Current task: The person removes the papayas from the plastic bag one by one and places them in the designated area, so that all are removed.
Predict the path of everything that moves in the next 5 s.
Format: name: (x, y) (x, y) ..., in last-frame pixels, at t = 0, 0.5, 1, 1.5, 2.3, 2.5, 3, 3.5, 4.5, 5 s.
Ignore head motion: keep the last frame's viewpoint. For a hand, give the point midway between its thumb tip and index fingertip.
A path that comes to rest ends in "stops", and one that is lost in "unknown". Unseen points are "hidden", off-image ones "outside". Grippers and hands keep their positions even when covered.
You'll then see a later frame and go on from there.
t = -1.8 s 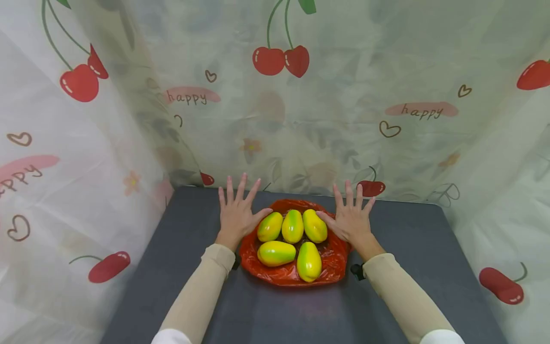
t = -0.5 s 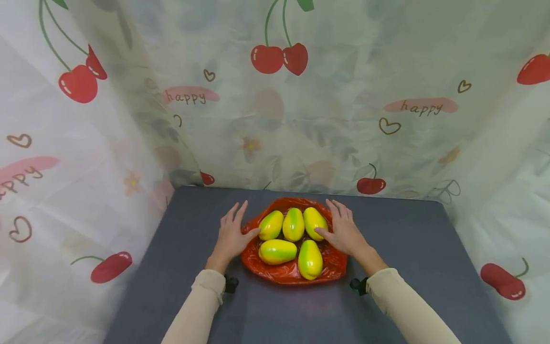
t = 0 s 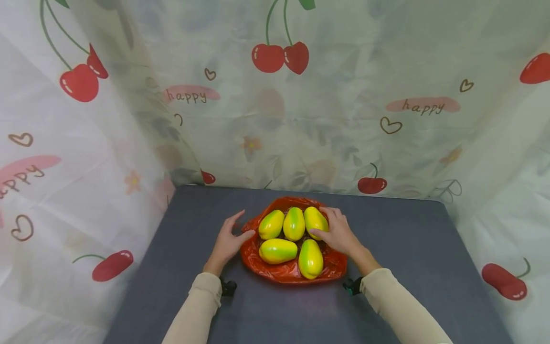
yellow-green papaya: (316, 223) (316, 223) (314, 222) (316, 221) (317, 215) (318, 213) (328, 206) (344, 207) (366, 213) (370, 214)
left hand: (251, 219) (249, 225) (252, 233) stops
right hand: (314, 218) (312, 219) (313, 219) (314, 218) (318, 214) (319, 211) (331, 204) (346, 205) (368, 210) (370, 211)

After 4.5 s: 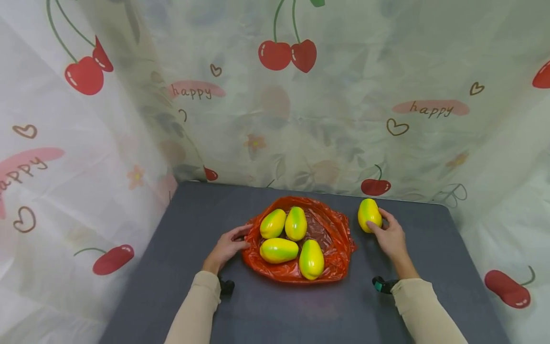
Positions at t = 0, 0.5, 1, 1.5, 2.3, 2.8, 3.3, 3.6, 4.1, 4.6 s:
right hand: (371, 212) (373, 213) (374, 211) (375, 210) (371, 209) (366, 209) (356, 212) (349, 216) (336, 223) (321, 230)

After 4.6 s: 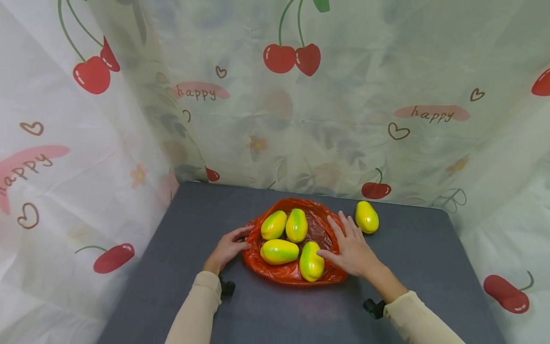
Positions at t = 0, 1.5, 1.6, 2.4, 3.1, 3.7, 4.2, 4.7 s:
yellow-green papaya: (312, 261) (312, 261) (312, 261) (312, 260) (315, 254) (327, 240) (342, 230) (359, 222)
right hand: (322, 232) (304, 249) (303, 250) (304, 253) (308, 247) (321, 235) (337, 225) (356, 218)

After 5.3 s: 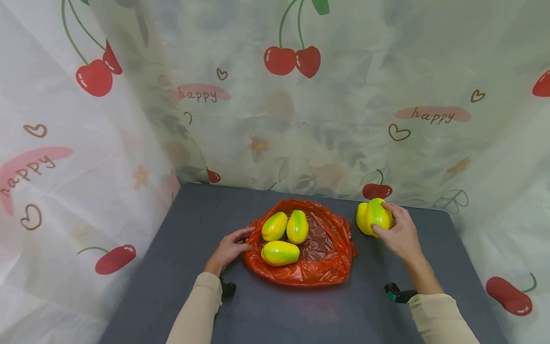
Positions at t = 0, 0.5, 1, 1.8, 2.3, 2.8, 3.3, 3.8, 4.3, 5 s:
yellow-green papaya: (379, 218) (392, 213) (395, 216) (393, 224) stops
right hand: (375, 213) (388, 208) (392, 210) (388, 217) (387, 220) (384, 221) (385, 218) (384, 211) (363, 208) (338, 209)

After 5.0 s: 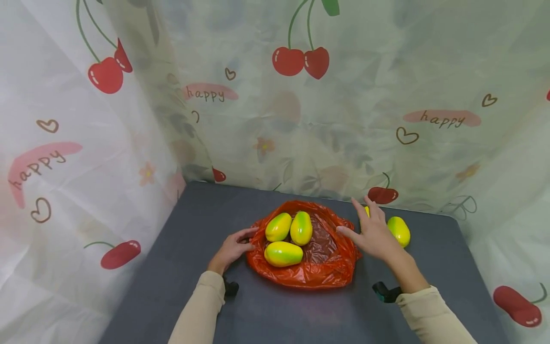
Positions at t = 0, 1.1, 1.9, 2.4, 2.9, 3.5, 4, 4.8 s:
yellow-green papaya: (302, 228) (302, 228) (302, 228) (302, 228) (301, 227) (301, 227) (302, 226) (312, 219)
right hand: (343, 211) (312, 219) (299, 225) (295, 224) (293, 223) (294, 225) (296, 224) (308, 216)

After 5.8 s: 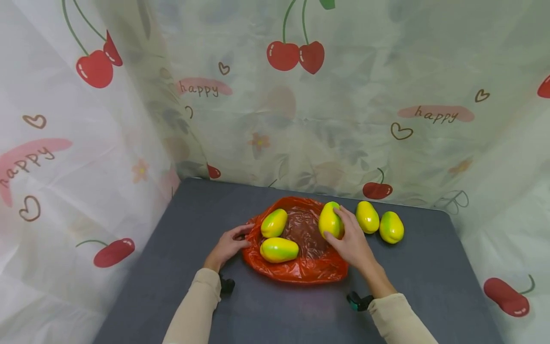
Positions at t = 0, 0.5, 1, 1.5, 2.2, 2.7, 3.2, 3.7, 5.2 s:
yellow-green papaya: (332, 222) (346, 227) (359, 236) (366, 245) (370, 254) stops
right hand: (327, 219) (341, 225) (354, 234) (360, 242) (364, 251) (364, 248) (363, 242) (357, 232) (317, 237)

